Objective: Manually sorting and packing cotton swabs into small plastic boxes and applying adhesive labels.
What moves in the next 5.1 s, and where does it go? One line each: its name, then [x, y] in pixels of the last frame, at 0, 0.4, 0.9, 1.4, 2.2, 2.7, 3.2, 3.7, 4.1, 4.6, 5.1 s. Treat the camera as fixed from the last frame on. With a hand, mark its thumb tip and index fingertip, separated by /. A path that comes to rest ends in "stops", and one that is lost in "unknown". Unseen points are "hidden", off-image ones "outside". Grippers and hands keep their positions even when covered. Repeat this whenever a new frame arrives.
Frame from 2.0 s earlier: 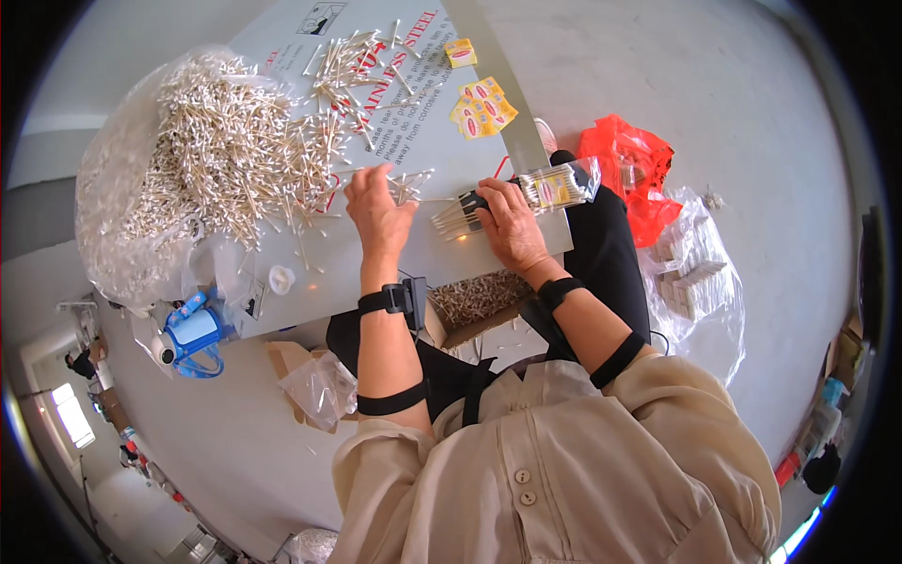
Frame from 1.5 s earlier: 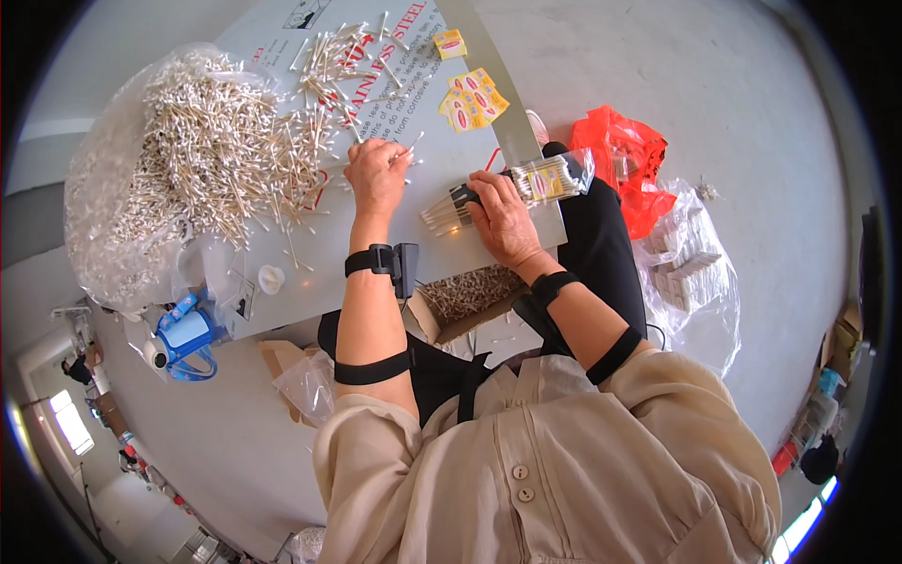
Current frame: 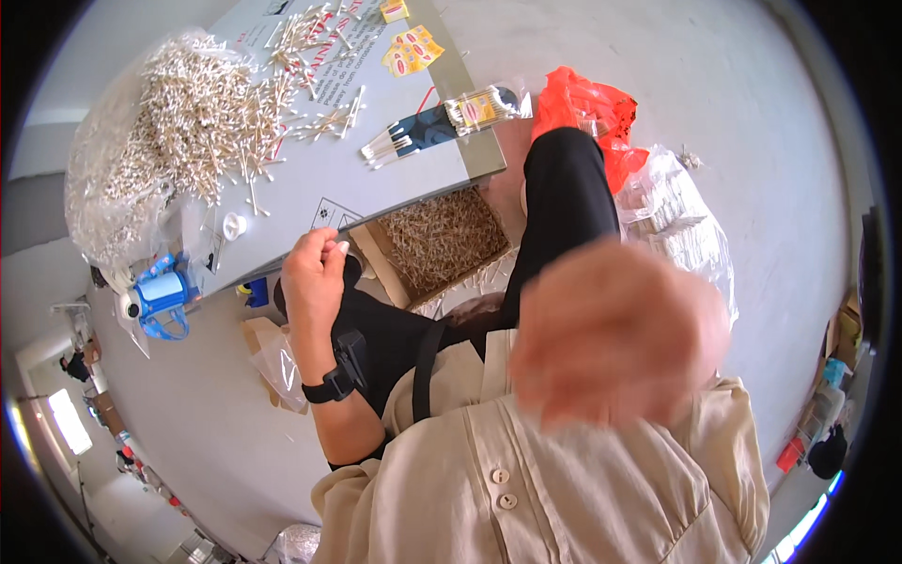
bunch of cotton swabs: [333, 120] [333, 120] [333, 120] [333, 120] [337, 126] [361, 126] [362, 126] [361, 132] [381, 126] [385, 124] [376, 124]
left hand: [339, 248]/[332, 235] [371, 204]/[367, 187] [376, 233]/[364, 224] [364, 236]/[357, 227] [324, 152]/[320, 143] [342, 116]/[337, 103] [357, 147]/[350, 137] [339, 136]/[315, 121] [392, 146]/[361, 115] [403, 143]/[362, 116] [345, 117]/[334, 104]
right hand: [545, 398]/[541, 385] [426, 374]/[361, 255] [419, 315]/[428, 306] [445, 202]/[448, 199] [396, 115]/[395, 113] [413, 134]/[410, 123] [415, 140]/[413, 136] [403, 131]/[399, 113] [408, 110]/[404, 95] [407, 105]/[402, 94] [390, 91]/[385, 83]

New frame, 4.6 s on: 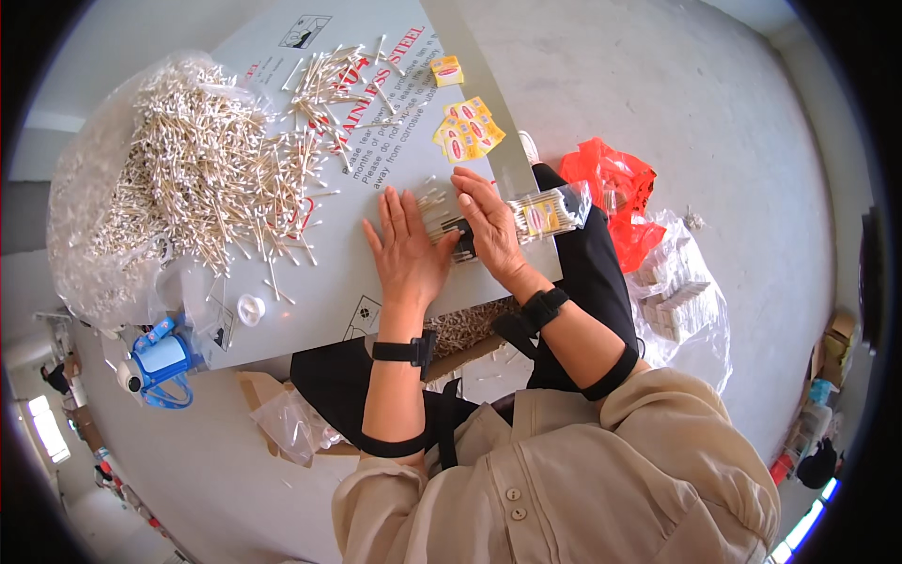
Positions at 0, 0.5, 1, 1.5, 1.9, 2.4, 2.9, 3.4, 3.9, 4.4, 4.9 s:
bunch of cotton swabs: [435, 216] [428, 218] [431, 219] [438, 216] [434, 235] [444, 230] [448, 226] [443, 236] stops
left hand: [444, 229]/[400, 193] [389, 203]/[370, 178] [442, 240]/[406, 199] [430, 225]/[404, 186] [406, 234]/[379, 202] [421, 214]/[395, 181] [462, 246]/[423, 200] [410, 221]/[387, 190] [443, 243]/[405, 203] [455, 273]/[416, 221] [466, 275]/[426, 224]
right hand: [461, 196]/[453, 179] [443, 176]/[431, 161] [449, 207]/[453, 206] [457, 190]/[458, 191] [470, 209]/[465, 186] [470, 194]/[456, 171] [476, 194]/[460, 175] [462, 200]/[451, 177] [488, 203]/[472, 184] [485, 236]/[479, 223] [481, 249]/[473, 242]

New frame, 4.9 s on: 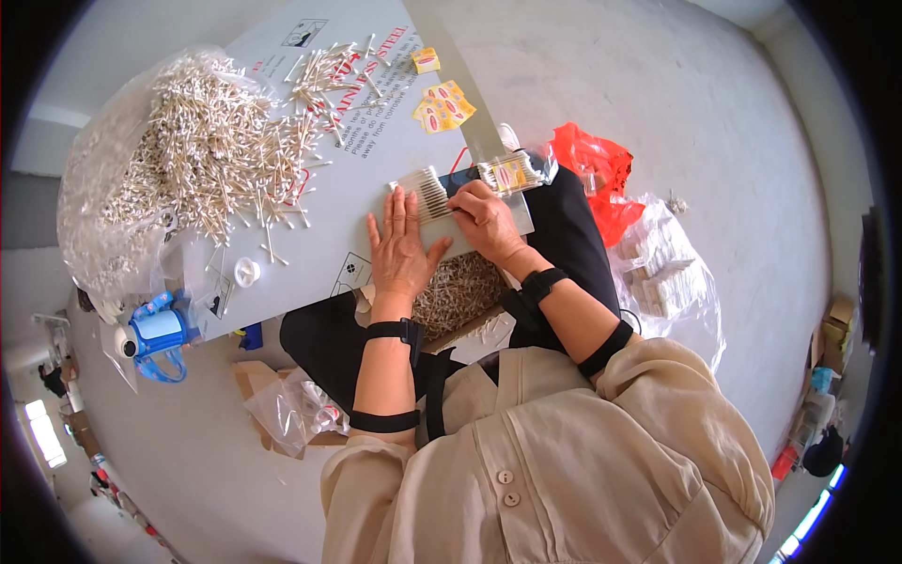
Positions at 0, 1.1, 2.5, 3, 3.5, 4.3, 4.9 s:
bunch of cotton swabs: [424, 196] [421, 198] [424, 201] [426, 208] [433, 212] [433, 206] [450, 194]
right hand: [458, 213]/[451, 206] [453, 207]/[447, 193] [441, 185]/[437, 185] [432, 190]/[434, 191] [423, 163]/[422, 160] [450, 220]/[426, 193] [477, 207]/[456, 185]

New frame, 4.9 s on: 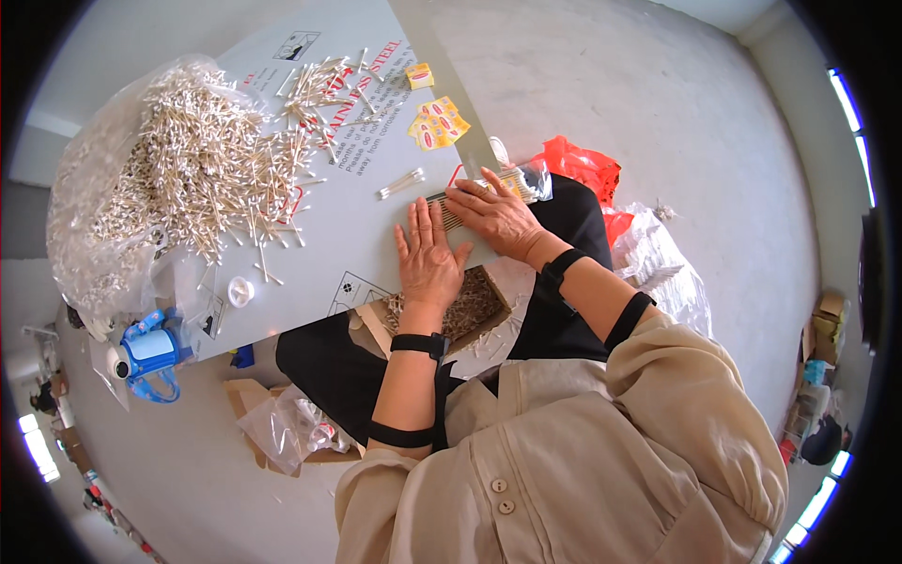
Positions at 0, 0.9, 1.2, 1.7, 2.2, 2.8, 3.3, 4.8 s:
bunch of cotton swabs: [444, 211] [469, 204] [474, 203] [464, 209] [463, 208] [466, 209] [471, 204] [475, 202]
left hand: [466, 245]/[431, 205] [483, 235]/[449, 193] [494, 230]/[462, 190] [449, 190]/[447, 187] [447, 190]/[446, 187] [455, 185]/[458, 185] [449, 184]/[433, 161] [450, 179]/[444, 157]
right hand: [471, 223]/[450, 202] [493, 226]/[495, 175] [492, 224]/[492, 175] [490, 225]/[491, 176] [490, 227]/[491, 177] [490, 223]/[490, 177] [517, 165]/[510, 157] [545, 168]/[529, 165]

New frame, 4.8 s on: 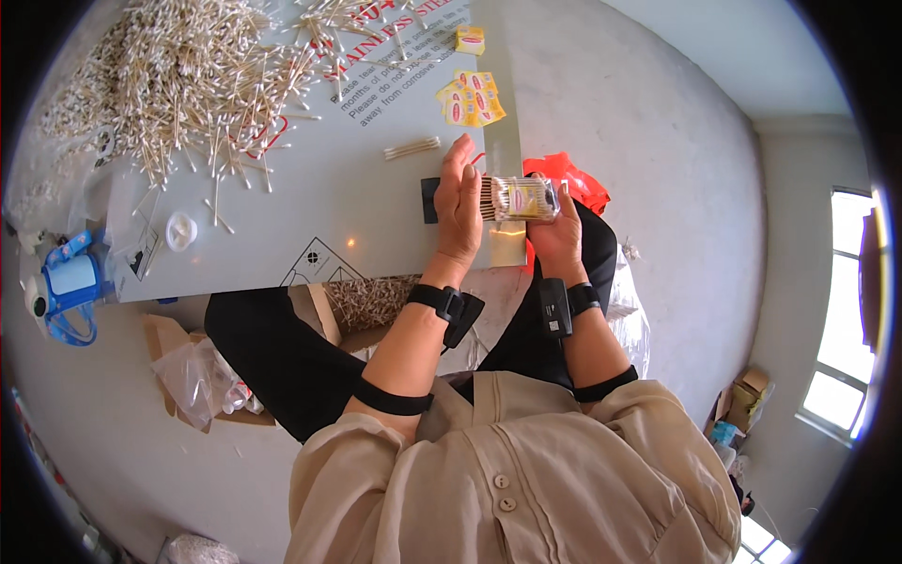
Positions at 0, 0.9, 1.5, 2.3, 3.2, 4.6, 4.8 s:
clear swab packet with yellow label: [523, 199] [506, 198] [506, 188] [511, 188] stops
left hand: [475, 165]/[471, 137] [494, 184]/[473, 150] [499, 188]/[468, 160] unknown
right hand: [560, 183]/[543, 172] [528, 195]/[533, 180] [514, 180]/[517, 168] [520, 184]/[526, 173] [521, 179]/[520, 169] [526, 185]/[529, 179] [524, 186]/[527, 179]

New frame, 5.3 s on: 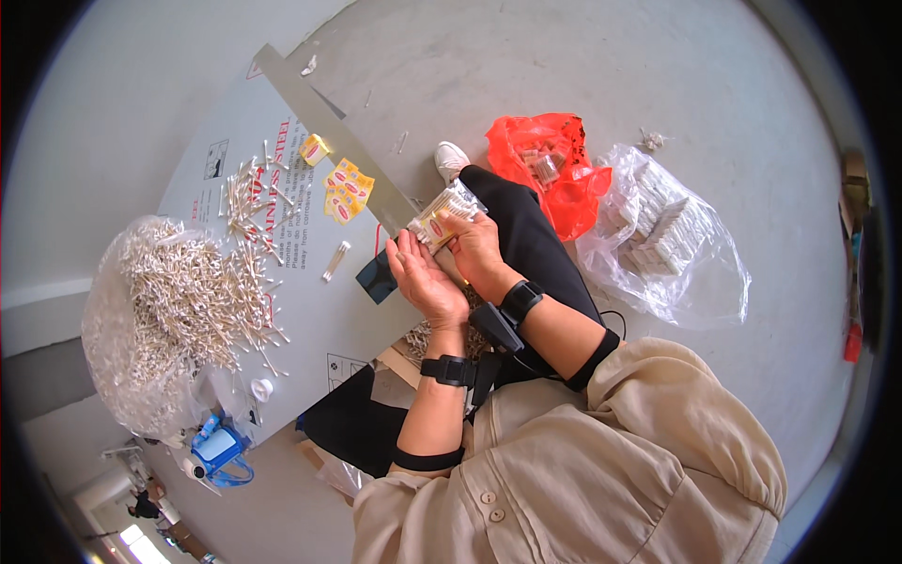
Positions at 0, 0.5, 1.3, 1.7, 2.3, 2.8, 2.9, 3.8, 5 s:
left hand: [397, 251]/[389, 238] [384, 244]/[389, 232] [380, 237]/[398, 230] [381, 235]/[395, 227] [378, 243]/[395, 230] [367, 246]/[389, 233] [365, 242]/[390, 232] [372, 248]/[394, 238] [374, 241]/[393, 233]
right hand: [442, 210]/[445, 201] [440, 213]/[445, 201] [441, 213]/[447, 200] [454, 202]/[452, 194] [444, 183]/[427, 181] [442, 192]/[424, 191] [441, 193]/[422, 192] [458, 178]/[438, 176] [445, 198]/[434, 195]

